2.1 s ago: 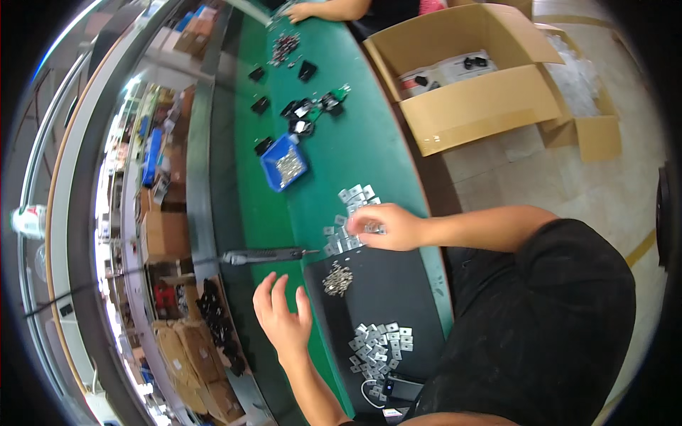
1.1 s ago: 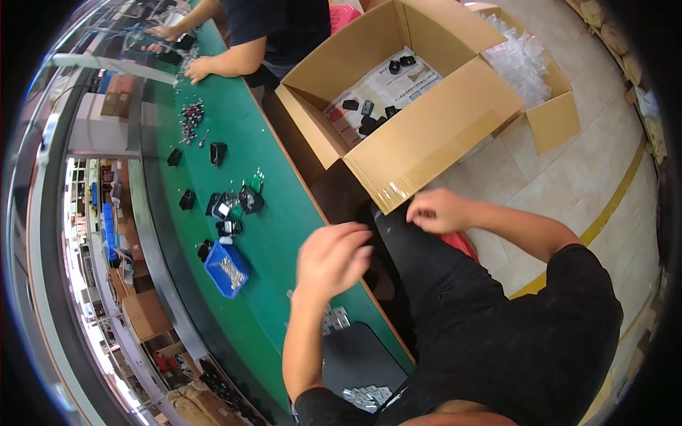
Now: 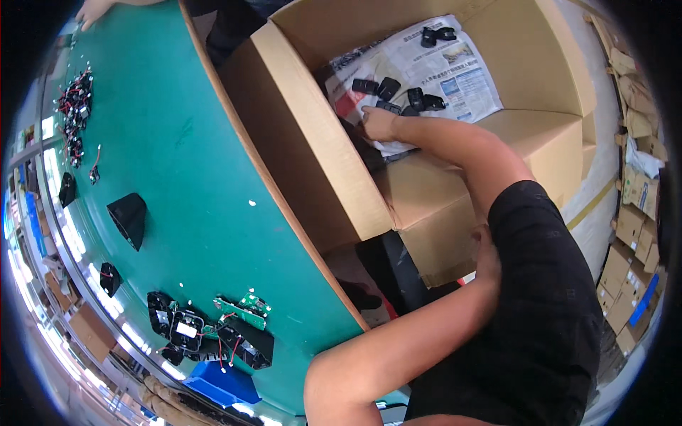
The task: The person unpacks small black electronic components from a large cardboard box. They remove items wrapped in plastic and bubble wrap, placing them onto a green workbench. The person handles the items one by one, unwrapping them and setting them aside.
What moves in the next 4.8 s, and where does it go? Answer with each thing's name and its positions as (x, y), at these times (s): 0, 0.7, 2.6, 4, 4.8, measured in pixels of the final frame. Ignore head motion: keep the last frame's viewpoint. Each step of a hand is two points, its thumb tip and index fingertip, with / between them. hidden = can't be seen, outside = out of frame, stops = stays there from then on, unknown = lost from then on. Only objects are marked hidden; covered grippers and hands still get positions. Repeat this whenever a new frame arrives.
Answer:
newspaper sheet: (416, 83) (559, 43) hidden hidden hidden
left hand: (493, 223)/(512, 216) (494, 208)/(492, 178) unknown

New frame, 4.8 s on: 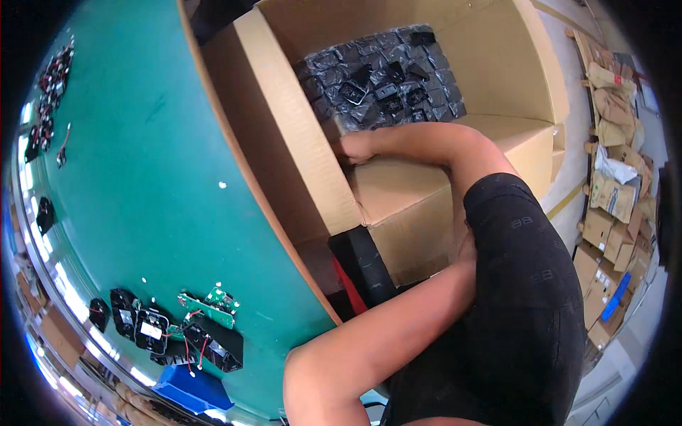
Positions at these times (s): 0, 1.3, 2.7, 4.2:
large bunch of clear plastic bags: hidden (360, 149) (350, 160) (363, 147)
right hand: (346, 161)/(340, 155) (341, 139)/(344, 137) (331, 160)/(340, 161) (354, 139)/(363, 140)

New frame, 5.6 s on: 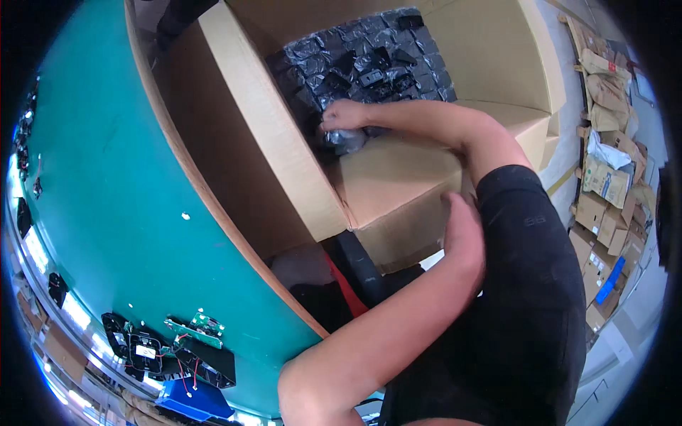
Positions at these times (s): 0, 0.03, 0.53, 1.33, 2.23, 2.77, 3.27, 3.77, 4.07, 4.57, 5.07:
large bunch of clear plastic bags: (343, 140) (342, 141) (352, 132) (351, 136) (325, 126) (317, 107) (313, 96) (319, 67) (327, 67) (341, 68) (330, 34)
left hand: (466, 232)/(464, 207) (466, 232)/(464, 205) (469, 233)/(461, 203) (465, 237)/(467, 217) (462, 190)/(493, 190) (468, 189)/(485, 178) (451, 187)/(489, 187) (493, 231)/(489, 189) (477, 230)/(478, 197) (465, 216)/(469, 186) (485, 217)/(480, 197)
right hand: (324, 129)/(334, 127) (326, 128)/(336, 126) (343, 110)/(349, 105) (350, 122)/(351, 116) (314, 105)/(319, 103) (304, 81)/(305, 79) (297, 72)/(302, 73) (289, 56)/(290, 60) (306, 76)/(308, 74) (313, 46)/(323, 42) (332, 21)/(324, 24)

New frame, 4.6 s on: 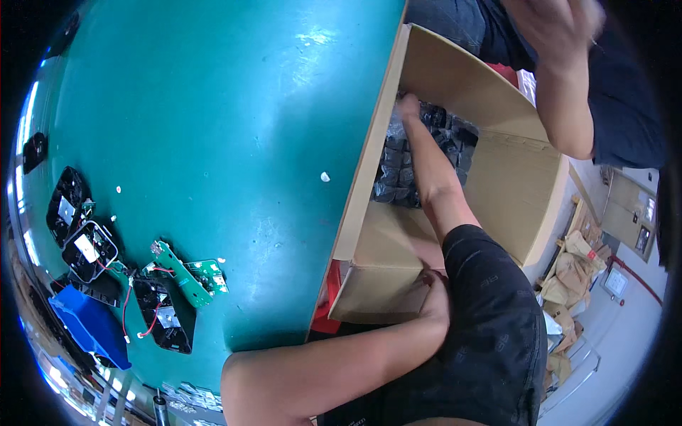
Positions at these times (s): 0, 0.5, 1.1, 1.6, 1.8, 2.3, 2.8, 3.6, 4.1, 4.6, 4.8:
large bunch of clear plastic bags: (395, 128) (415, 99) (403, 153) (399, 157) (392, 150) (418, 118) (400, 171) (397, 176) (375, 190) (402, 139) (393, 131)
left hand: (424, 302)/(438, 282) (441, 311)/(443, 295) (432, 318)/(439, 301) (441, 312)/(444, 296) (437, 316)/(444, 296) (442, 320)/(448, 306) (436, 310)/(437, 298) stops
right hand: (392, 95)/(400, 98) (425, 91)/(417, 88) (396, 127)/(399, 125) (400, 130)/(399, 126) (385, 126)/(388, 116) (421, 93)/(427, 95) (400, 143)/(390, 128) (396, 152)/(394, 151) (377, 191)/(375, 183) (403, 128)/(399, 122) (396, 120)/(388, 118)

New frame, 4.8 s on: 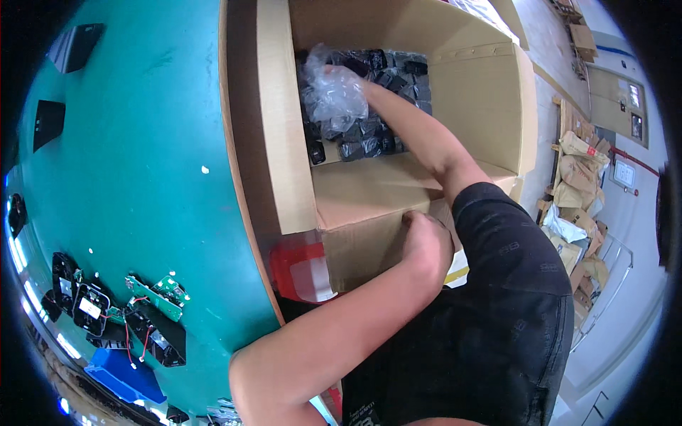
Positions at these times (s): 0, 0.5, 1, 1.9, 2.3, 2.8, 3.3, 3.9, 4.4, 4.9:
large bunch of clear plastic bags: (335, 94) (316, 106) (364, 127) (346, 85) (337, 85) (423, 140) (508, 236) (414, 261) (394, 264) (392, 265)
left hand: (435, 255)/(433, 245) (422, 257)/(419, 238) (432, 250)/(427, 239) (431, 247)/(427, 233) (420, 251)/(418, 236) (480, 222)/(514, 175) (505, 231)/(535, 212) (436, 277)/(438, 274) (414, 264)/(409, 256) (423, 262)/(422, 258)
right hand: (334, 83)/(326, 83) (311, 79)/(311, 61) (341, 108)/(342, 107) (349, 63)/(354, 63) (346, 65)/(351, 68) (421, 135)/(420, 126) (513, 237)/(504, 200) (324, 118)/(320, 113) (316, 111)/(314, 108) (313, 115)/(311, 108)

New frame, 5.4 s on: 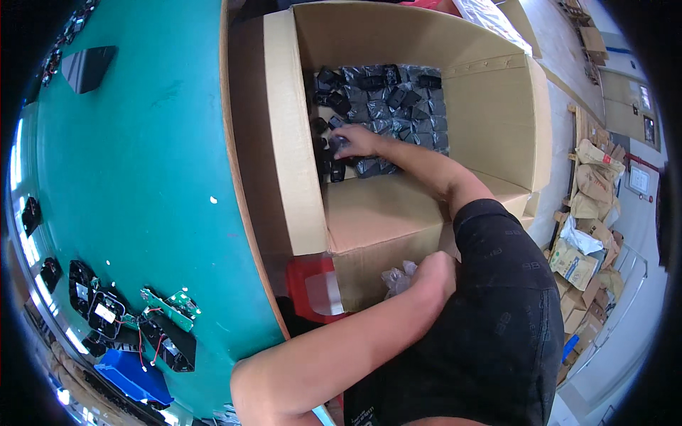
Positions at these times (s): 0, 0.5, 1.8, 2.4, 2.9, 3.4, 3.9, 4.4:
large bunch of clear plastic bags: (400, 278) (401, 275) (408, 272) (407, 274) (407, 276) (408, 277) (411, 275) (413, 277)
small bunch of clear plastic bags: hidden hidden (357, 76) (353, 96) (349, 61) (354, 103) (359, 79) (357, 120)
left hand: (442, 276)/(442, 276) (431, 273)/(428, 273) (447, 274)/(445, 272) (447, 274)/(443, 272) (447, 273)/(444, 272) (444, 276)/(442, 277) (449, 278)/(449, 275) (450, 282)/(448, 279)
right hand: (334, 154)/(330, 137) (327, 115)/(322, 116) (364, 66)/(359, 61) (344, 90)/(348, 82) (353, 59)/(347, 49) (355, 96)/(358, 91) (357, 70)/(351, 73) (352, 116)/(358, 112)

